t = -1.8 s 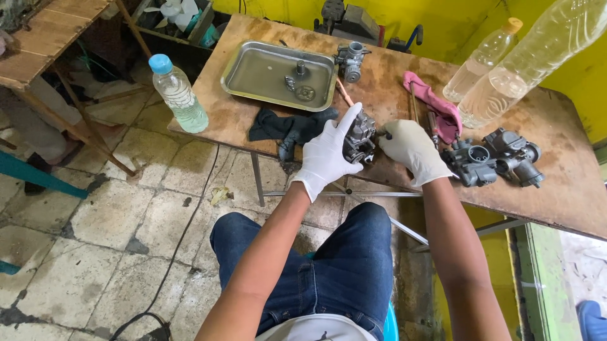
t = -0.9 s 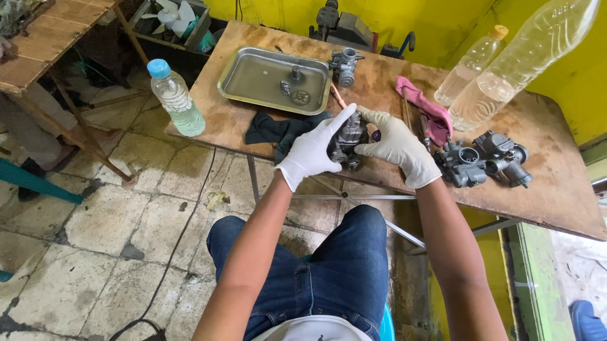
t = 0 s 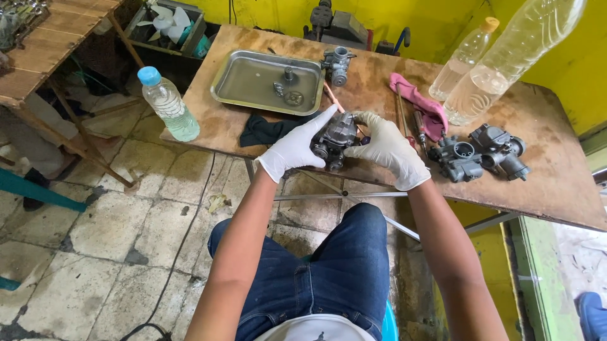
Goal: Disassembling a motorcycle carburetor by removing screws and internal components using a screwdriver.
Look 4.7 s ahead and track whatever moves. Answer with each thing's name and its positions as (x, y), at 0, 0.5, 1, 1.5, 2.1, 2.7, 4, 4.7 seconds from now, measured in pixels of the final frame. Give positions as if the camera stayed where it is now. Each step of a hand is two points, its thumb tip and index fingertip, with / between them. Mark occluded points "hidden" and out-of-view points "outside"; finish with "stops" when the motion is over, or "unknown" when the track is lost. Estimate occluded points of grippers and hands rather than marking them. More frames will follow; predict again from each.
dark metal carburetor: (337, 138) (336, 139) (347, 140) stops
purple-handled screwdriver: (366, 140) (367, 142) (390, 135) (419, 127) (434, 127) (401, 120) (388, 108) (388, 108)
left hand: (327, 168)/(340, 108) (331, 166)/(333, 103) (358, 157)/(353, 113) (357, 152)/(353, 117) (354, 160)/(363, 125) stops
right hand: (338, 154)/(346, 119) (339, 153)/(345, 119) (344, 158)/(353, 129) (386, 119)/(386, 107) (476, 89)/(453, 118) (436, 72)/(419, 104) (409, 75)/(406, 62) (408, 75)/(410, 53)

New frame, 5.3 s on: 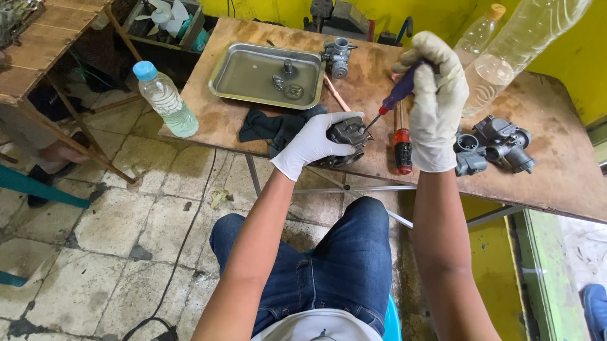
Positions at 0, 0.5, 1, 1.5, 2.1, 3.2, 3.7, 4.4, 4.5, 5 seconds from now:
purple-handled screwdriver: (394, 98) (389, 96) (387, 100) (389, 97) (392, 97) (389, 98) (400, 97) (398, 106) (398, 107) (395, 114)
right hand: (424, 65)/(420, 42) (409, 65)/(411, 42) (396, 63)/(409, 42) (412, 73)/(413, 51) (418, 63)/(417, 46) (421, 62)/(413, 47) (434, 61)/(426, 41) (427, 73)/(416, 58) (425, 76)/(413, 61) (420, 85)/(419, 70)

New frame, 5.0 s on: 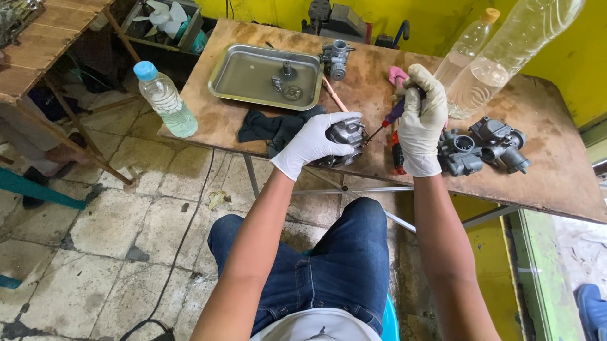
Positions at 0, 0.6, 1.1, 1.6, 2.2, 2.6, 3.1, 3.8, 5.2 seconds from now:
purple-handled screwdriver: (394, 114) (389, 97) (381, 77) (373, 89) (357, 103) stops
left hand: (357, 152)/(360, 116) (357, 150)/(360, 116) (357, 153)/(360, 116) (356, 152)/(360, 116) (356, 153)/(361, 116) (356, 152)/(361, 115) (356, 151)/(361, 115) (356, 151)/(360, 114) (354, 160)/(357, 104)
right hand: (417, 87)/(417, 71) (377, 102)/(384, 83) (374, 101)/(375, 81) (384, 101)/(389, 74) (383, 113)/(378, 100) (394, 129)/(388, 125) (385, 140)/(381, 133) (381, 123)/(377, 116) (351, 124)/(352, 108)

